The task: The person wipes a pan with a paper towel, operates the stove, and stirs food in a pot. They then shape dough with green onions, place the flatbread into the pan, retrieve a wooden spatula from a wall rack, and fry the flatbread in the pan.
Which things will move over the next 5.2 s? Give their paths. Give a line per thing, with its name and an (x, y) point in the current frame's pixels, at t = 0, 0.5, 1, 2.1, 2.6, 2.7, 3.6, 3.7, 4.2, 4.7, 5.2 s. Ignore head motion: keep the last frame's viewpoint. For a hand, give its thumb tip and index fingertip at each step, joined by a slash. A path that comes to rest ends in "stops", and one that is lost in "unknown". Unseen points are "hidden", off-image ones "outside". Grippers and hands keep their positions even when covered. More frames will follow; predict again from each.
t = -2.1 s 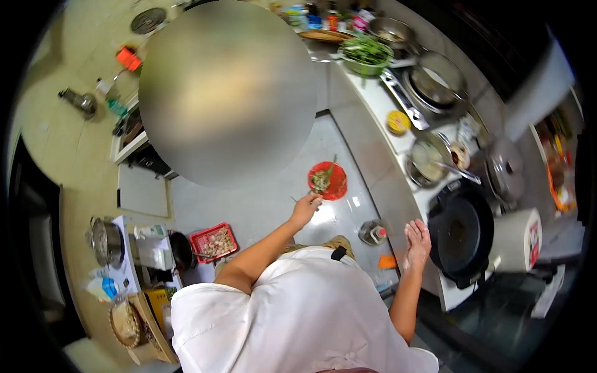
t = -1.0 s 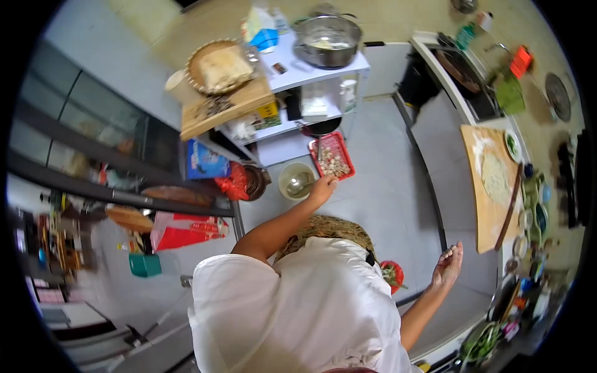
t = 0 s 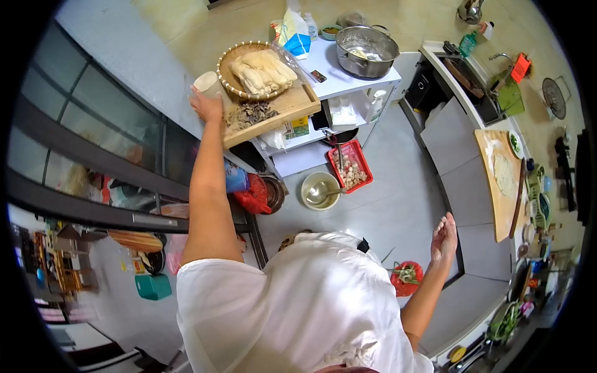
beige paper towel roll: (211, 90) (207, 91) (220, 126) (240, 148) (180, 104) (190, 95) (211, 106) (214, 118) hidden hidden hidden
beige paper towel sheet: hidden hidden hidden (263, 142) (296, 157) (305, 161) (387, 255) (388, 271) (385, 346) outside outside
left hand: (220, 94)/(193, 86) (209, 87)/(183, 82) (193, 122)/(190, 101) (229, 138)/(244, 125) (186, 103)/(158, 103) (200, 94)/(169, 93) (228, 104)/(206, 94) (288, 139)/(283, 124) (385, 344)/(391, 341) outside (397, 366)/(395, 364)
right hand: (449, 221)/(448, 213) (373, 137)/(376, 134) (270, 127)/(275, 120) (268, 128)/(265, 127) (302, 136)/(301, 134) (311, 148)/(313, 137) (390, 259)/(399, 249) (390, 276)/(399, 267) (383, 355)/(391, 352) outside outside

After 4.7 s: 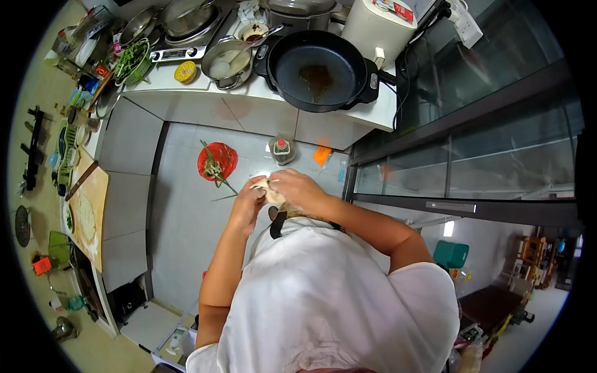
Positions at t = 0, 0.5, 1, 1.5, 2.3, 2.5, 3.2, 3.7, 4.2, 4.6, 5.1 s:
beige paper towel sheet: (270, 191) (352, 68) (328, 52) (349, 83) (342, 105) (334, 98) (290, 58) (280, 78) (313, 49) (346, 70) (383, 78)
left hand: (262, 191)/(265, 179) (235, 171)/(239, 168) (241, 170)/(244, 168) (237, 163)/(240, 161) (231, 160)/(236, 159) (233, 159)/(238, 158) (234, 169)/(237, 167) (235, 162)/(239, 161) (234, 167)/(237, 166) (231, 168)/(235, 166) (228, 164)/(233, 162)
right hand: (283, 195)/(274, 187) (357, 66)/(358, 66) (333, 54)/(334, 54) (350, 76)/(349, 76) (343, 101)/(343, 98) (335, 95)/(336, 96) (295, 53)/(296, 57) (282, 73)/(280, 74) (317, 51)/(318, 50) (346, 67)/(346, 65) (387, 76)/(379, 72)

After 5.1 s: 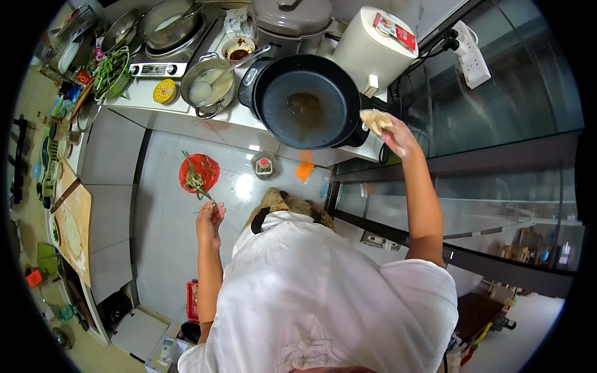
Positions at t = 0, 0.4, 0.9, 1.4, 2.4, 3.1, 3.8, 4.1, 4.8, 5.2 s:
beige paper towel sheet: (375, 120) (359, 153) (361, 148) (331, 174) (140, 133) (143, 96) stops
left hand: (209, 206)/(214, 202) (212, 205)/(216, 201) (210, 210)/(215, 206) (203, 216)/(206, 212) (152, 292)/(153, 288) (115, 218)/(118, 215) (109, 220)/(111, 218) (106, 218)/(109, 217) (106, 213)/(110, 212) (109, 210)/(113, 210)
right hand: (380, 120)/(372, 114) (365, 151)/(359, 148) (365, 135)/(362, 137) (327, 169)/(322, 172) (127, 140)/(126, 142) (78, 36)/(67, 30) unknown

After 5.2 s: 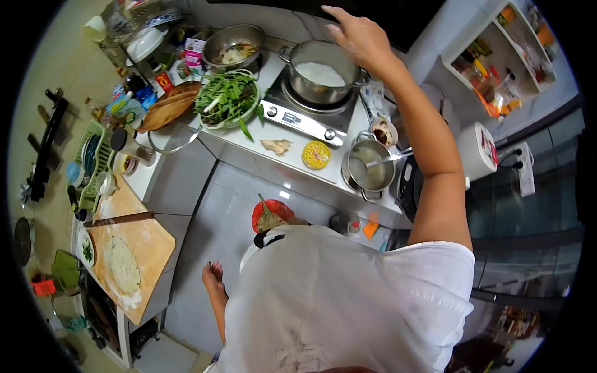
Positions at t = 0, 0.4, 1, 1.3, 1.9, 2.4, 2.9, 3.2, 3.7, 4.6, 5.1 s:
large steel pot of white porridge: (322, 73) (322, 73) (322, 73) (322, 73) (322, 73) (322, 73) (322, 73) (322, 73) (322, 72) (298, 98) (226, 273)
left hand: (207, 263)/(210, 262) (209, 238)/(212, 237) (211, 280)/(213, 279) (221, 294)/(223, 292) (212, 276)/(214, 275) (217, 248)/(218, 248) (225, 260)/(227, 259) (231, 269)/(233, 269) (241, 273)/(241, 272) (238, 265)/(241, 262) (214, 324)/(214, 315)
right hand: (332, 30)/(330, 11) (387, 56)/(387, 27) unknown

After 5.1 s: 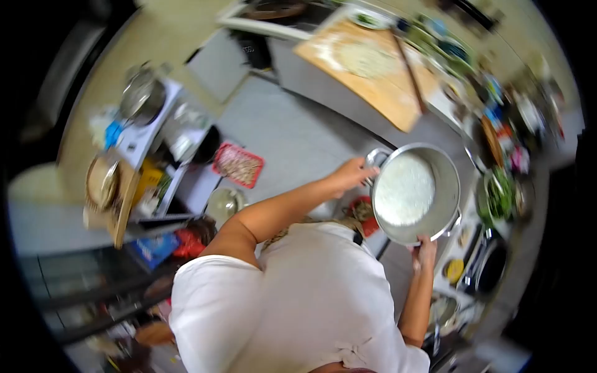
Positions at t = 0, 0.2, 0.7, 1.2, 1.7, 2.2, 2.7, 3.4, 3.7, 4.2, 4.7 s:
large steel pot of white porridge: (415, 194) (363, 177) (266, 152) (248, 140) (212, 106) (182, 92) (151, 86) (160, 79) (161, 50) (144, 60) (121, 105)
steel pot with dough ball: (143, 96) (143, 96) (143, 96) (143, 96) (141, 97) (132, 107) (122, 119) (122, 118) (127, 114) (123, 145) (129, 154)
left hand: (376, 170)/(374, 169) (311, 161)/(315, 166) (212, 173)/(221, 173) (157, 148)/(173, 147) (140, 105)/(154, 109) (128, 121)/(135, 119) (124, 130)/(128, 128) (127, 130)/(133, 128) (134, 132)/(141, 130) (131, 175)/(139, 173) (137, 188)/(141, 189)
right hand: (421, 233)/(423, 225) (378, 213)/(379, 206) (304, 169)/(305, 165) (275, 157)/(275, 151) (228, 123)/(230, 119) (203, 95)/(203, 95) (174, 81)/(176, 84) (185, 81)/(187, 83) (187, 54)/(188, 55) (174, 58)/(173, 61) (144, 101)/(145, 103)

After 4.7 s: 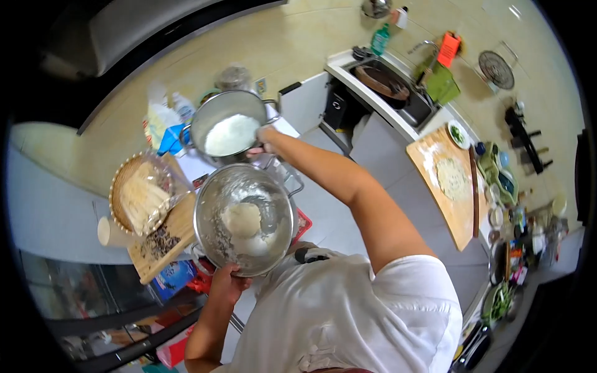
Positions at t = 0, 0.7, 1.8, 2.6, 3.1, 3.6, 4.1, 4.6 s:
large steel pot of white porridge: (230, 127) (253, 122) hidden hidden hidden hidden hidden hidden
steel pot with dough ball: (244, 219) (353, 153) (413, 113) (424, 122) (424, 125) (424, 125) (424, 125) hidden
left hand: (237, 264)/(241, 264) (325, 183)/(326, 183) (406, 123)/(408, 127) (422, 136)/(418, 150) (444, 246)/(441, 248) (471, 322)/(468, 321) outside outside
right hand: (254, 133)/(251, 134) (403, 185)/(397, 186) (424, 256)/(419, 255) (418, 296)/(413, 294) (396, 363)/(393, 360) outside outside outside

